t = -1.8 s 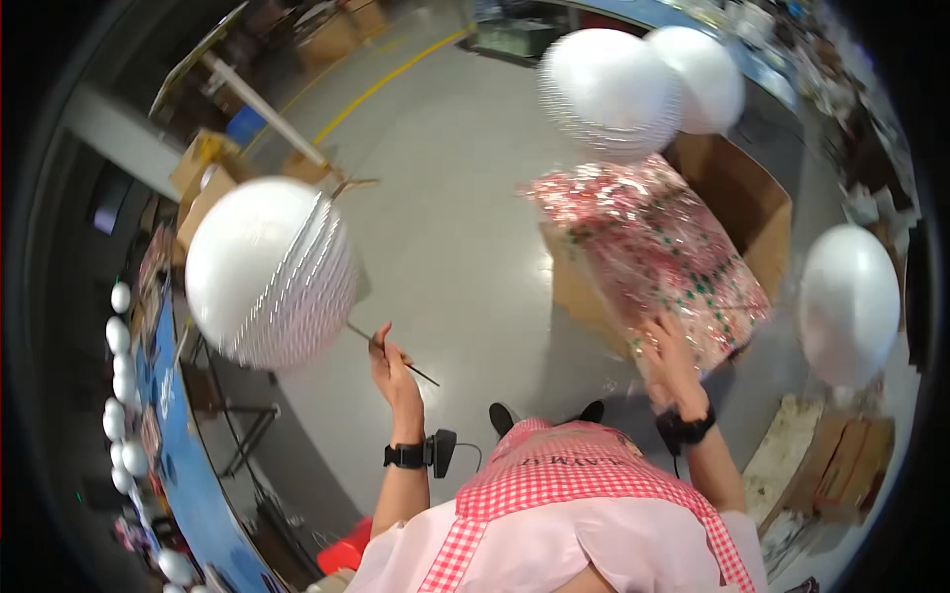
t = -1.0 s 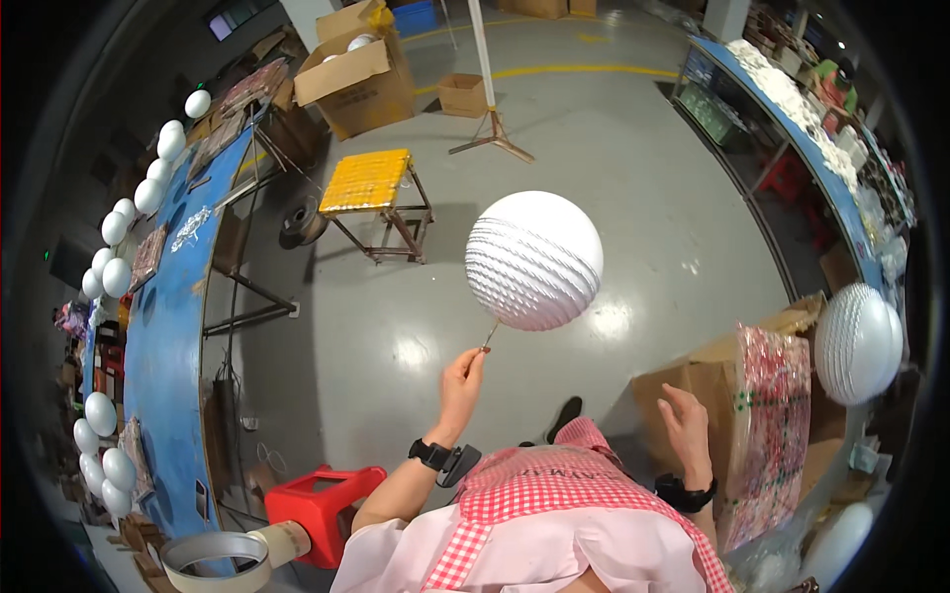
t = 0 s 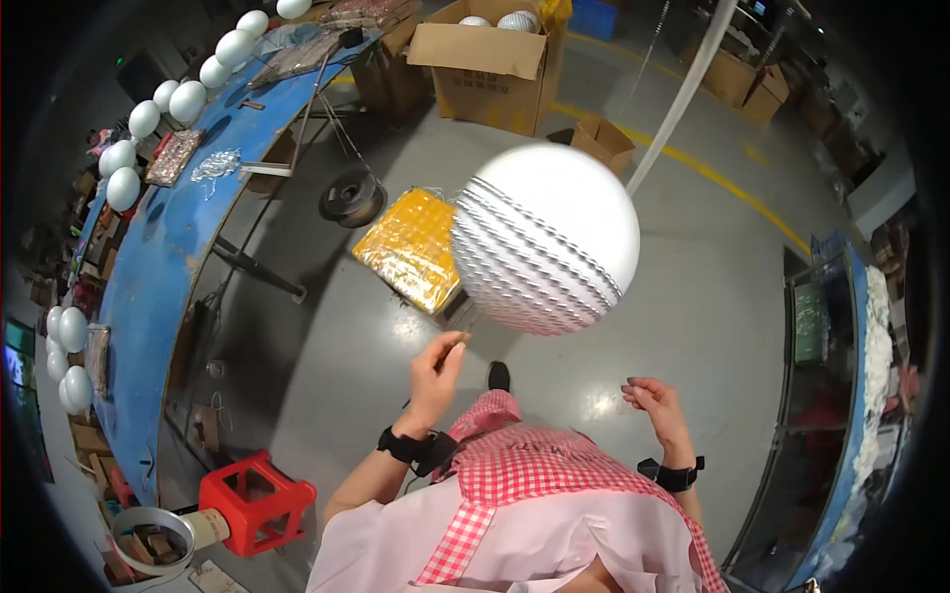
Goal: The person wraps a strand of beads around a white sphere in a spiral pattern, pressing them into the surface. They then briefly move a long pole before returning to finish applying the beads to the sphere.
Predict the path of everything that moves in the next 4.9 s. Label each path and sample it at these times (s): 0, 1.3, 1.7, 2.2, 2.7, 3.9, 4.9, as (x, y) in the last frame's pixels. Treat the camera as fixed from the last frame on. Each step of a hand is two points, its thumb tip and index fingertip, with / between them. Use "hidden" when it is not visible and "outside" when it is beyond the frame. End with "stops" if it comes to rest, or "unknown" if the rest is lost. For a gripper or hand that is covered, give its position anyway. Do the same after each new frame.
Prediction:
white foam sphere with silver beads on a rod: (545, 239) (300, 100) (262, 131) (261, 136) (364, 44) (501, 39) (487, 77)
silver bead strand: (349, 139) (349, 139) (349, 139) (342, 131) hidden (495, 176) (538, 150)
left hand: (460, 349)/(461, 334) (323, 127)/(333, 134) (278, 149)/(291, 147) (278, 149)/(291, 141) (359, 67)/(375, 64) (456, 52)/(475, 70) (452, 88)/(452, 87)
right hand: (636, 391)/(629, 384) (535, 88)/(532, 92) (401, 81)/(395, 85) (336, 87)/(340, 94) (393, 41)/(388, 42) (518, 140)/(522, 137) (516, 116)/(510, 118)

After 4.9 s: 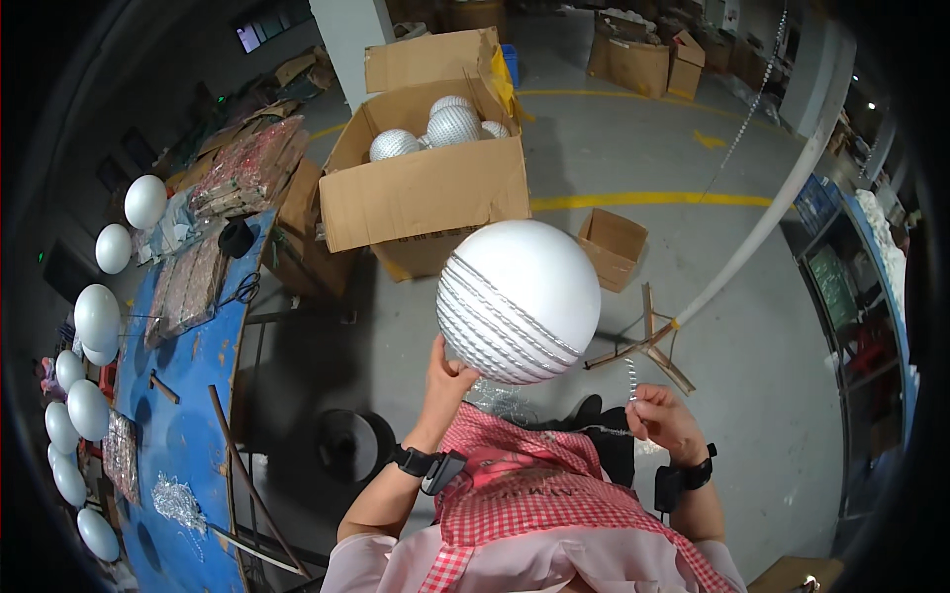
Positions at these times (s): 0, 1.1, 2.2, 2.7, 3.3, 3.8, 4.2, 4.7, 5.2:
white foam sphere with silver beads on a rod: (518, 301) (517, 311) (532, 356) (531, 356) (530, 357) (531, 355) (531, 358) (530, 357) (530, 344)
silver bead strand: (632, 385) (658, 376) (593, 389) (576, 386) (579, 393) (580, 389) (578, 391) (576, 392) (586, 382)
left hand: (477, 363)/(454, 333) (494, 379)/(459, 339) (507, 420)/(458, 373) (508, 423)/(456, 376) (510, 426)/(454, 374) (511, 425)/(450, 375) (511, 428)/(452, 375) (511, 429)/(450, 377) (514, 421)/(449, 364)
right hand: (636, 403)/(625, 409) (672, 374)/(667, 376) (597, 389)/(593, 381) (591, 387)/(586, 385) (583, 398)/(588, 395) (584, 395)/(581, 396) (583, 396)/(580, 398) (583, 393)/(583, 396) (590, 383)/(594, 389)

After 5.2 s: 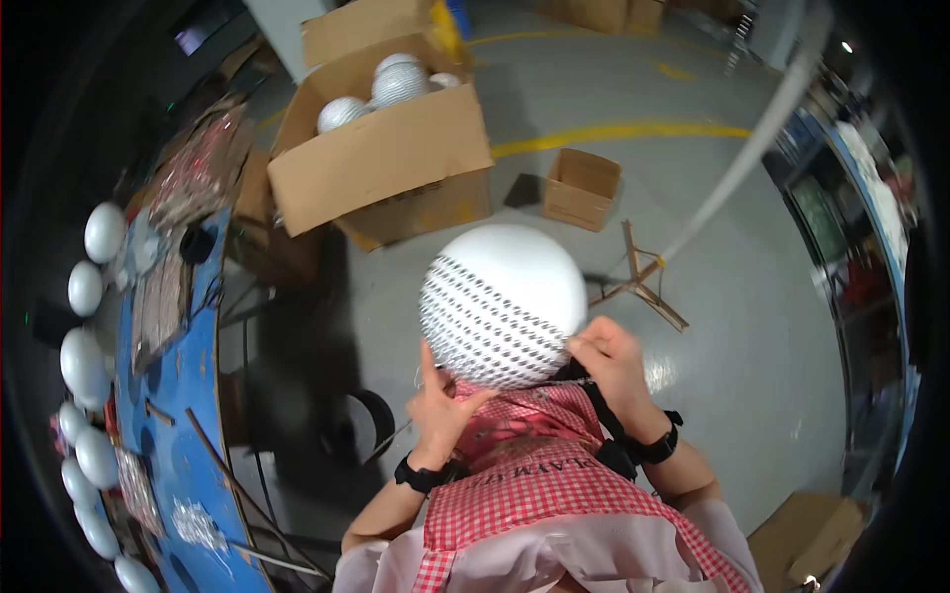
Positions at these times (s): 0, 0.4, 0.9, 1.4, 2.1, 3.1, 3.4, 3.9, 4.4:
white foam sphere with silver beads on a rod: (503, 305) (493, 227) (269, 150) (203, 184) (189, 172) (164, 239) (183, 286) (201, 308) (205, 309)
silver bead strand: (570, 339) (573, 317) (417, 203) (309, 201) (291, 176) (161, 192) (158, 256) (169, 284) (157, 289)
left hand: (497, 391)/(418, 340) (501, 308)/(416, 246) (313, 228)/(225, 197) (247, 244)/(180, 242) (234, 224)/(167, 238) (192, 289)/(166, 316) (202, 340)/(187, 360) (216, 373)/(212, 391) (228, 391)/(231, 397)
right hand: (573, 344)/(578, 350) (597, 249)/(601, 266) (413, 119)/(416, 130) (295, 123)/(302, 130) (267, 110)/(276, 115) (162, 192)/(164, 191) (158, 254)/(159, 254) (172, 285)/(172, 286) (159, 291)/(160, 293)

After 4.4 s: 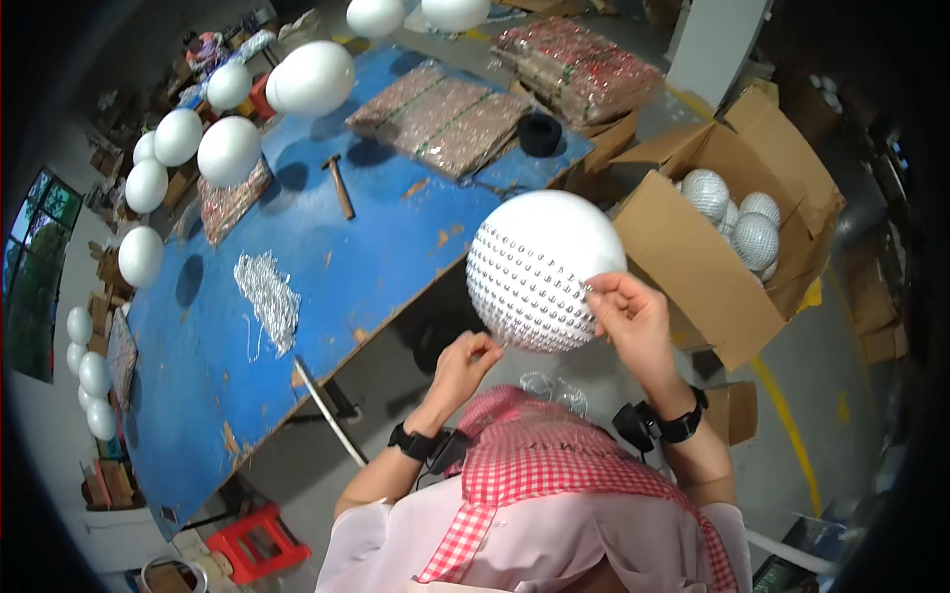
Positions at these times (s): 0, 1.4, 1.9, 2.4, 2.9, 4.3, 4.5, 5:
white foam sphere with silver beads on a rod: (546, 271) (539, 287) (545, 289) (543, 290) (550, 293) (564, 304) stops
silver bead strand: (586, 288) (606, 314) (597, 321) (600, 323) (601, 333) (608, 355) (622, 348) (614, 357)
left hand: (497, 354)/(490, 354) (541, 327)/(548, 285) (534, 330)/(534, 277) (526, 325)/(510, 266) (536, 323)/(534, 272) (550, 332)/(561, 288) (553, 341)/(586, 315) (546, 332)/(578, 312)
right hand: (590, 301)/(583, 292) (625, 322)/(625, 326) (606, 329)/(606, 348) (605, 329)/(607, 340) (606, 339)/(608, 349) (611, 369)/(612, 368) (630, 372)/(625, 379) (624, 370)/(620, 379)

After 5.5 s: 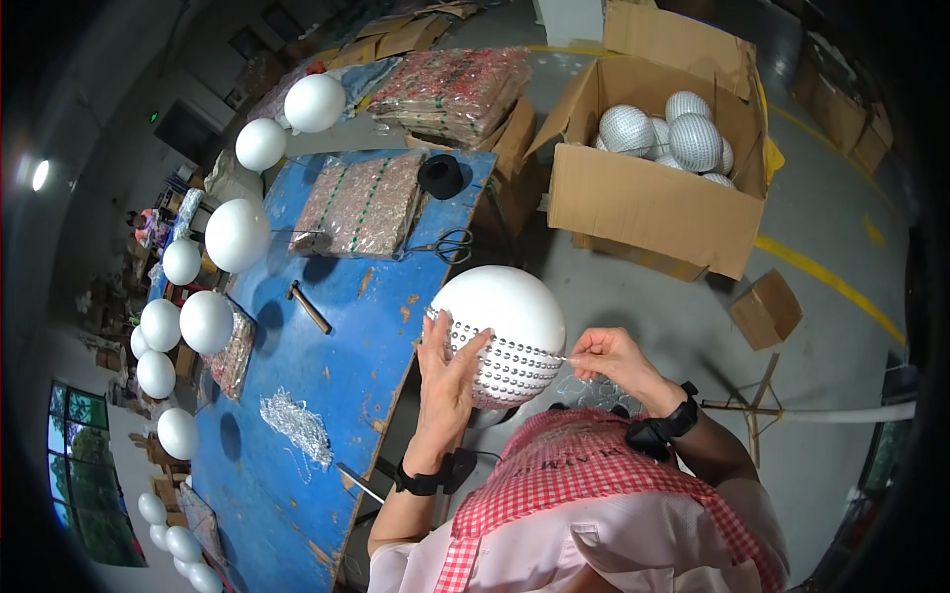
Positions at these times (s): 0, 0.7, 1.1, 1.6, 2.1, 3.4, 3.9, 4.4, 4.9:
white foam sphere with silver beads on a rod: (496, 337) (494, 337) (495, 337) (495, 338) (495, 339) (489, 337) (501, 337) (565, 346) (608, 346)
left hand: (475, 363)/(487, 336) (510, 386)/(531, 356) unknown
right hand: (572, 360)/(577, 366) (585, 369)/(575, 365) (583, 377)/(580, 373) (584, 371)/(570, 364) (578, 378)/(572, 364) (675, 323)/(658, 331) (734, 311)/(726, 324) (810, 425)/(793, 431) unknown

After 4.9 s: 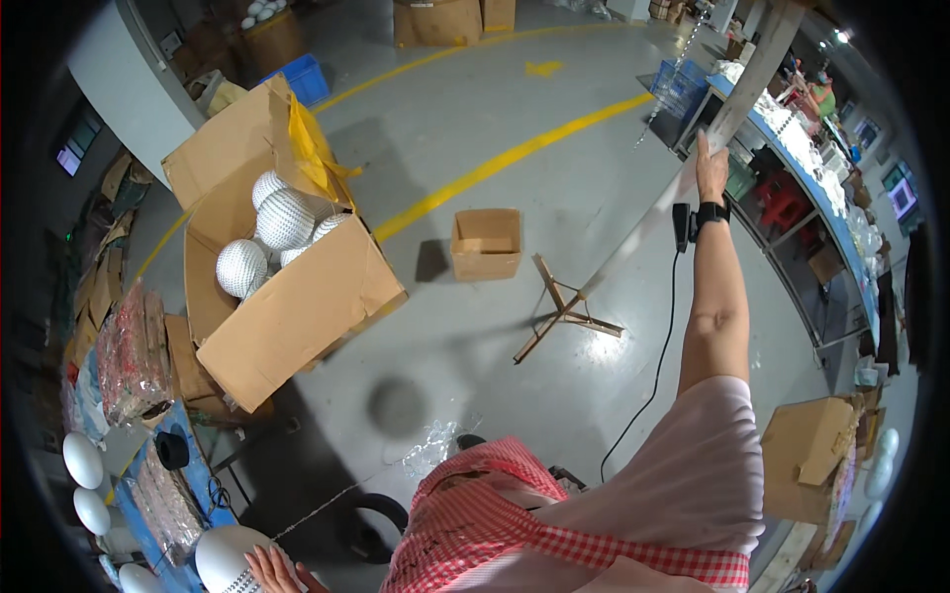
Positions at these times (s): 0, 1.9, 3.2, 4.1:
long white pole on a metal stand: (704, 157) (691, 173) (591, 327) (591, 327)
left hand: (297, 563)/(273, 549) (311, 554)/(289, 531) (303, 562)/(259, 555) (290, 586)/(266, 573)
right hand: (697, 136)/(714, 148) (683, 195)/(688, 184) (328, 519)/(301, 504) (324, 522)/(324, 518)

